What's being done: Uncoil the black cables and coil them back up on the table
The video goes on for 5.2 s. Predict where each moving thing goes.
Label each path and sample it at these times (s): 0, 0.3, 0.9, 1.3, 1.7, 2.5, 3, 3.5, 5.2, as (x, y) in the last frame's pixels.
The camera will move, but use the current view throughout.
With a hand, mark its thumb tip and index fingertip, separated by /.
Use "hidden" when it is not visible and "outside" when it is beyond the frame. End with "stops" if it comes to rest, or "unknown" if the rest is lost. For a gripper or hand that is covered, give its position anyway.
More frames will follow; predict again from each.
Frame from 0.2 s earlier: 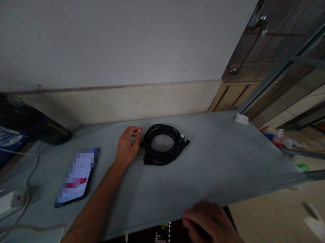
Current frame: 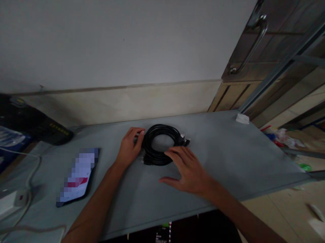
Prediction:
black cable: hidden (162, 142) (203, 122) (205, 121) (206, 121) (209, 121) (215, 118) (258, 95) (155, 145)
black cable: (162, 145) (162, 146) (201, 130) (204, 129) (208, 131) stops
right hand: (162, 184)/(164, 159) (156, 169)/(164, 154) (193, 141)/(201, 135) (196, 135)/(204, 135) (201, 130)/(206, 134) (204, 127)/(209, 133) (215, 121)/(217, 128) (279, 101)/(253, 115) (143, 164)/(144, 155)

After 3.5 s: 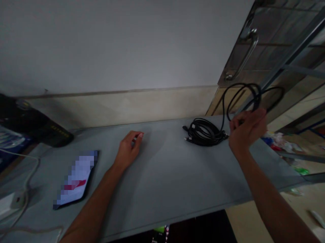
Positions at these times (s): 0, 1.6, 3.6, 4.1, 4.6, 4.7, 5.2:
black cable: (249, 101) (153, 147) (162, 147) (161, 148) (153, 136) stops
left hand: (143, 135)/(144, 135) (148, 137)/(146, 136) (149, 153)/(164, 148) (151, 153)/(162, 155) (140, 129)/(146, 130) (141, 129)/(146, 130) (144, 133)/(145, 127)
right hand: (266, 107)/(245, 119) (141, 166)/(143, 157) unknown

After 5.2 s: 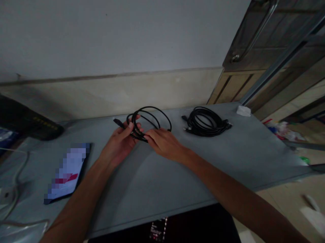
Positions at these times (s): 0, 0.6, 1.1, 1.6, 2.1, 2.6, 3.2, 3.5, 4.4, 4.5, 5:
black cable: (147, 124) (149, 121) (145, 119) (149, 106) (136, 119) (142, 129) (148, 136) (143, 134) (138, 135) stops
black cable: (206, 120) (206, 120) (206, 120) (206, 120) (206, 120) (206, 120) (206, 120) (206, 120) (206, 120) (206, 120) (215, 118)
left hand: (136, 123)/(139, 117) (133, 122)/(136, 117) (90, 119)/(106, 116) (75, 121)/(93, 117) (98, 120)/(111, 113) (123, 119)/(137, 121) (138, 129)/(132, 124) (131, 130)/(121, 120) (110, 120)/(111, 119) (106, 119)/(107, 119) (110, 123)/(111, 122)
right hand: (144, 138)/(145, 139) (148, 132)/(149, 134) (186, 109)/(178, 112) (219, 96)/(205, 102) (171, 116)/(164, 116) (139, 151)/(139, 146) (141, 155)/(146, 148) (145, 150)/(145, 147) (163, 118)/(170, 126) (164, 117)/(172, 127) (174, 116)/(179, 118)

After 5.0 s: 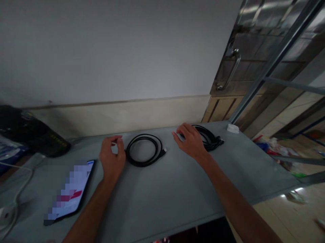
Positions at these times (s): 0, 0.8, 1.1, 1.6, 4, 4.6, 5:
black cable: (207, 136) (210, 114) (190, 82) (149, 100) (157, 122) (141, 135) (140, 137)
left hand: (120, 140)/(121, 139) (122, 140)/(123, 138) (128, 141)/(127, 139) (139, 147)/(137, 137) (124, 141)/(121, 135) (126, 142)/(123, 135) (129, 141)/(127, 134)
right hand: (174, 133)/(178, 135) (220, 98)/(216, 109) outside/(215, 51) (165, 33)/(160, 74) (181, 55)/(168, 76) (127, 144)/(130, 140) (134, 146)/(130, 134)

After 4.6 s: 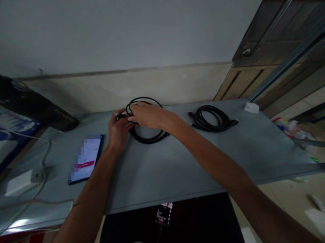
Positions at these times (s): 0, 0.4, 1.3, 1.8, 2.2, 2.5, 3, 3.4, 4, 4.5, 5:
black cable: (144, 110) (143, 112) (134, 108) (137, 113) (137, 115) (127, 119) (130, 118) (139, 121) (144, 127) stops
left hand: (129, 119)/(125, 111) (132, 117)/(129, 110) (121, 112)/(117, 109) (117, 109)/(125, 110) (123, 113)/(122, 111) (118, 117)/(117, 109) (122, 115)/(117, 116) (130, 119)/(128, 116) (133, 121)/(133, 117) stops
right hand: (130, 120)/(133, 116) (138, 122)/(133, 111) (130, 124)/(134, 122) (126, 132)/(129, 127) (132, 137)/(128, 132) (140, 126)/(139, 125) (147, 121)/(146, 120) (156, 130)/(156, 124) (159, 137)/(160, 131) (157, 132)/(152, 124) unknown

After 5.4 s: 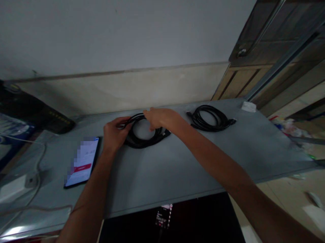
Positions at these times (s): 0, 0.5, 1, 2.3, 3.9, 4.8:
black cable: (210, 117) (210, 117) (210, 117) (210, 117) (211, 114) (298, 60)
left hand: (132, 123)/(132, 119) (119, 114)/(118, 114) (113, 113)/(115, 114) (113, 114)/(115, 114) (121, 115)/(122, 114) (122, 116)/(123, 114)
right hand: (152, 130)/(146, 119) (145, 106)/(145, 99) (141, 102)/(143, 93) (144, 98)/(150, 95) (215, 121)/(214, 123) outside

